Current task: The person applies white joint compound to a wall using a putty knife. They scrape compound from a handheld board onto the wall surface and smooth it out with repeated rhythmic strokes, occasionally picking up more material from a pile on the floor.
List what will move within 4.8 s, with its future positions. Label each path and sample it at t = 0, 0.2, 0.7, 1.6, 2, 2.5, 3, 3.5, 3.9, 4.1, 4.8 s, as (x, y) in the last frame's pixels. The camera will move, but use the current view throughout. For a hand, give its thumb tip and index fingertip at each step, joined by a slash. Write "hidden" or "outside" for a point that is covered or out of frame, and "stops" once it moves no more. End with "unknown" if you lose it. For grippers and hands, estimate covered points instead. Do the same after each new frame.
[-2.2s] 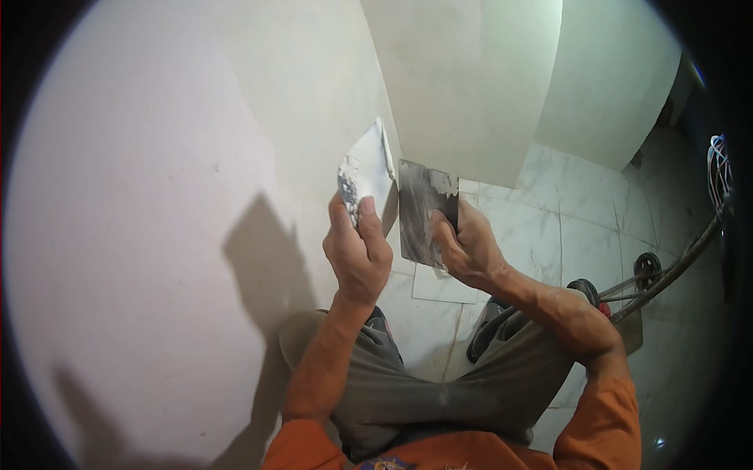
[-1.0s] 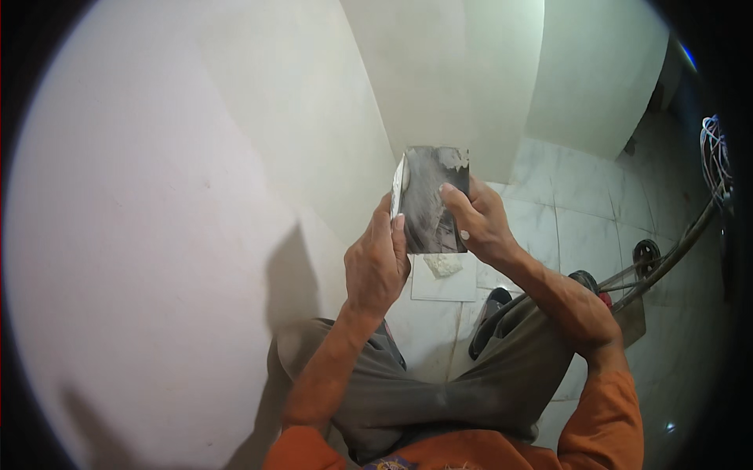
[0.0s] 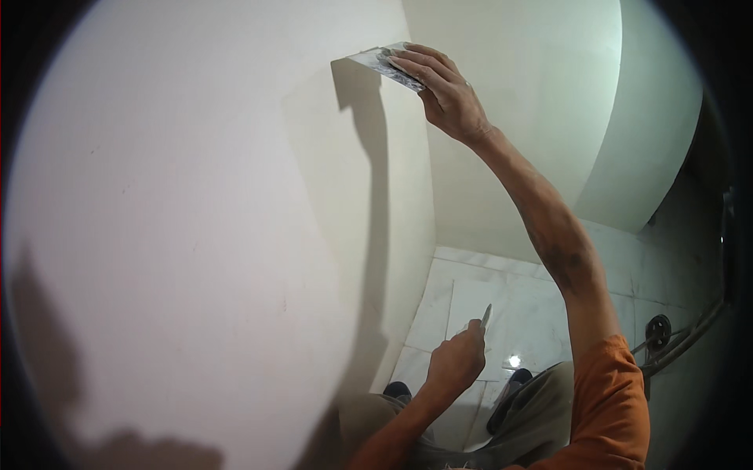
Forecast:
steel putty scraper with black grip: (386, 65) (375, 65) (366, 73) (365, 63) (374, 142) (367, 66) (370, 161) (363, 80) (348, 128) (367, 191) (407, 163)
left hand: (480, 336)/(473, 337) (475, 330)/(467, 331) (473, 328)/(466, 327) (474, 322)/(466, 322) (473, 322)/(465, 324) (470, 324)/(463, 325) (473, 327)/(464, 328) (468, 328)/(461, 329) (466, 332)/(459, 330) (471, 328)/(463, 328) (465, 336)/(459, 334)
right hand: (414, 80)/(394, 60) (401, 80)/(381, 60) (388, 93)/(367, 69) (391, 85)/(374, 56) (394, 160)/(378, 136) (392, 85)/(374, 56) (386, 179)/(370, 158) (387, 103)/(372, 73) (370, 144)/(352, 120) (382, 207)/(368, 187) (423, 177)/(406, 156)

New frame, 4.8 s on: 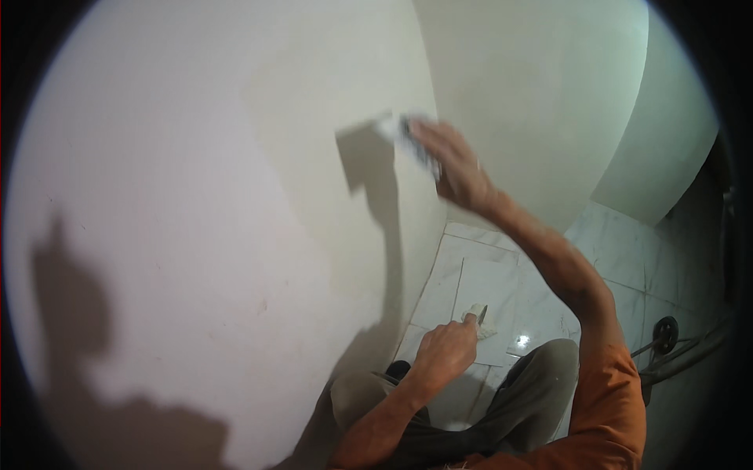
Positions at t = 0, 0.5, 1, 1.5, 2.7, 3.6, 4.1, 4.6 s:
steel putty scraper with black grip: (412, 141) (372, 22) (394, 151) (356, 22) (350, 83) (322, 82) (333, 169) (375, 271)
wide scraper coated in white compound: (482, 316) (481, 319) (482, 323) (481, 317) (478, 323) (477, 324) (478, 332) (476, 336)
left hand: (468, 331)/(463, 327) (474, 334)/(466, 336) (474, 336)/(465, 336) (469, 336)/(462, 336) (468, 341)/(459, 342) (458, 341)/(458, 336) (459, 353)/(457, 347) (463, 353)/(459, 352)
right hand: (430, 157)/(410, 134) (397, 47)/(372, 14) (416, 163)/(397, 138) (388, 47)/(363, 12) (377, 103)/(351, 72) (354, 102)/(326, 65) (359, 187)/(333, 164) (389, 284)/(375, 272)

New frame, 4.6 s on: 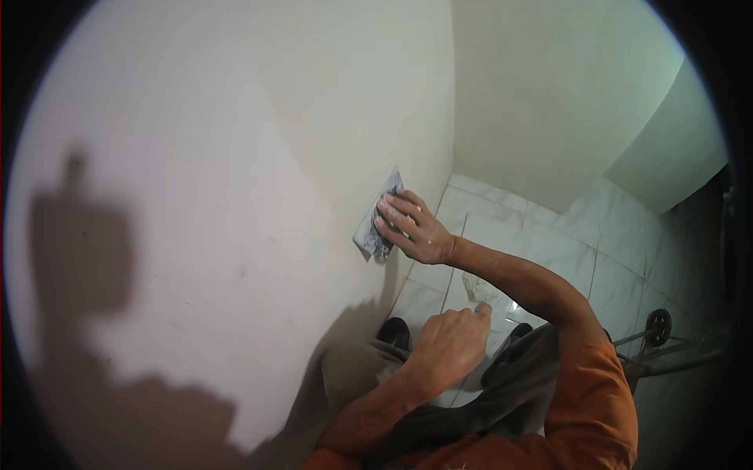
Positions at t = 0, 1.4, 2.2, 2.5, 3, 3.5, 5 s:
steel putty scraper with black grip: (380, 217) (371, 249) (454, 220) (499, 193) (514, 224) (517, 238) outside
wide scraper coated in white compound: (494, 303) hidden (458, 362) (436, 347) (395, 296) (415, 324) (461, 319)
left hand: (478, 322)/(473, 319) (438, 377)/(428, 376) (458, 351)/(443, 349) (445, 332)/(437, 324) (385, 270)/(383, 276) (414, 301)/(399, 305) (454, 322)/(441, 320)
right hand: (395, 234)/(380, 219) (386, 262)/(367, 252) (458, 241)/(457, 221) (520, 198)/(510, 184) (536, 225)/(526, 214) (547, 227)/(536, 222) outside

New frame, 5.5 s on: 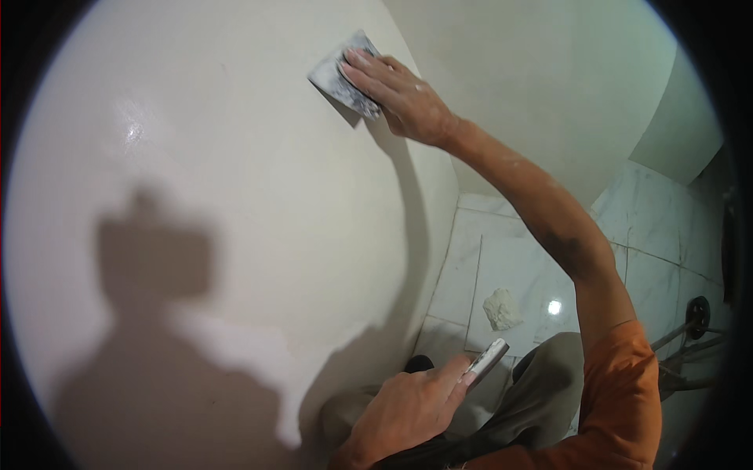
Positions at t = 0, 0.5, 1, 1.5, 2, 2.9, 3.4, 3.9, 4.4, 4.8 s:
steel putty scraper with black grip: (346, 75) (399, 159) outside (363, 110) (420, 184) (423, 11) (428, 76) (401, 79) (399, 142) (411, 61)
wide scraper coated in white compound: (485, 362) (490, 360) (483, 358) (493, 363) (500, 353) (488, 370) (488, 368) (491, 365) (496, 372) (483, 382)
left hand: (465, 378)/(457, 368) (478, 368)/(467, 365) (476, 363)/(468, 353) (477, 378)/(466, 371) (489, 363)/(480, 356) (473, 375)/(465, 368) (473, 380)/(465, 373) (471, 386)/(463, 377) (476, 393)/(468, 380) (462, 398)/(459, 387)
right hand: (381, 93)/(345, 67) (422, 170)/(400, 149) outside (389, 129)/(362, 105) (441, 193)/(420, 175) (427, 10)/(423, 16) (432, 73)/(434, 74) (408, 97)/(407, 75) (422, 164)/(408, 141) (418, 63)/(419, 56)

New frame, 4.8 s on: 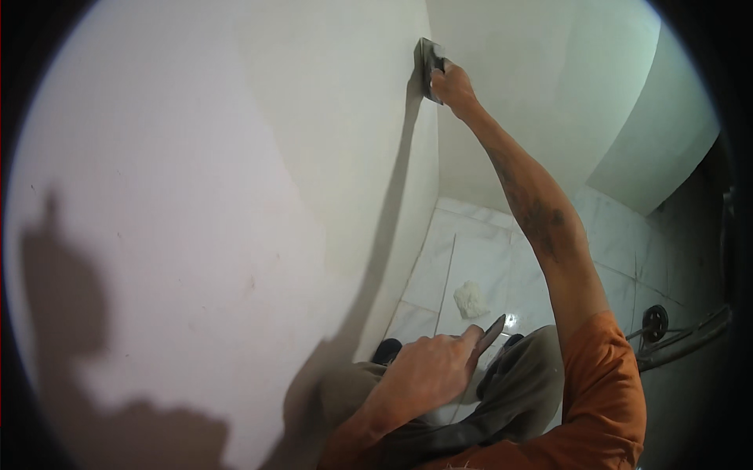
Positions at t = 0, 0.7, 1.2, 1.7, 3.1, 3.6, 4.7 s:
steel putty scraper with black grip: (432, 69) (394, 199) (479, 238) (516, 259) (501, 254) (501, 255) (519, 260)
wide scraper coated in white compound: (489, 335) (480, 354) (454, 356) (451, 352) (475, 387) (473, 387) (404, 299)
left hand: (473, 350)/(466, 343) (468, 362)/(457, 359) (449, 347)/(434, 346) (448, 352)/(428, 351) (463, 395)/(453, 387) (462, 394)/(450, 386) (383, 286)/(394, 282)
right hand: (439, 72)/(438, 67) (416, 211)/(399, 188) (489, 250)/(486, 240) (527, 261)/(522, 255) (515, 259)/(512, 245) (514, 259)/(510, 243) (526, 258)/(525, 263)

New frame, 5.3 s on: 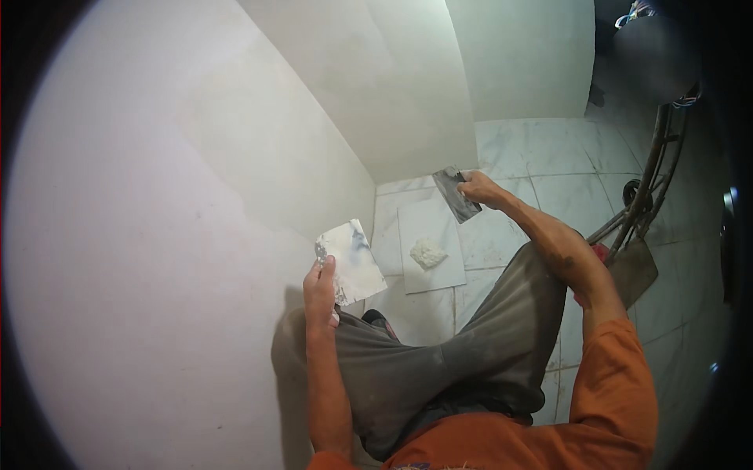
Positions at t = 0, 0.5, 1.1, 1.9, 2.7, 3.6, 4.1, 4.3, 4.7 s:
steel putty scraper with black grip: (456, 194) (434, 225) (431, 243) (484, 176) (454, 258) (446, 254) (443, 249) (450, 233) (404, 215)
wide scraper coated in white compound: (349, 262) (355, 254) (363, 252) (319, 235) (388, 253) (386, 247) (385, 248) (391, 248) (399, 218)
left hand: (330, 256)/(338, 252) (336, 256)/(341, 244) (347, 259)/(347, 245) (301, 237)/(305, 227) (383, 242)/(383, 244) (380, 237)/(381, 240) (374, 240)/(379, 244) (378, 240)/(383, 245) (383, 230)/(393, 232)
right hand: (461, 189)/(459, 191) (438, 210)/(439, 215) (433, 229)/(427, 232) (490, 178)/(488, 177) (462, 271)/(451, 261) (449, 266)/(441, 259) (461, 248)/(453, 247) (457, 231)/(457, 239) (430, 225)/(403, 206)

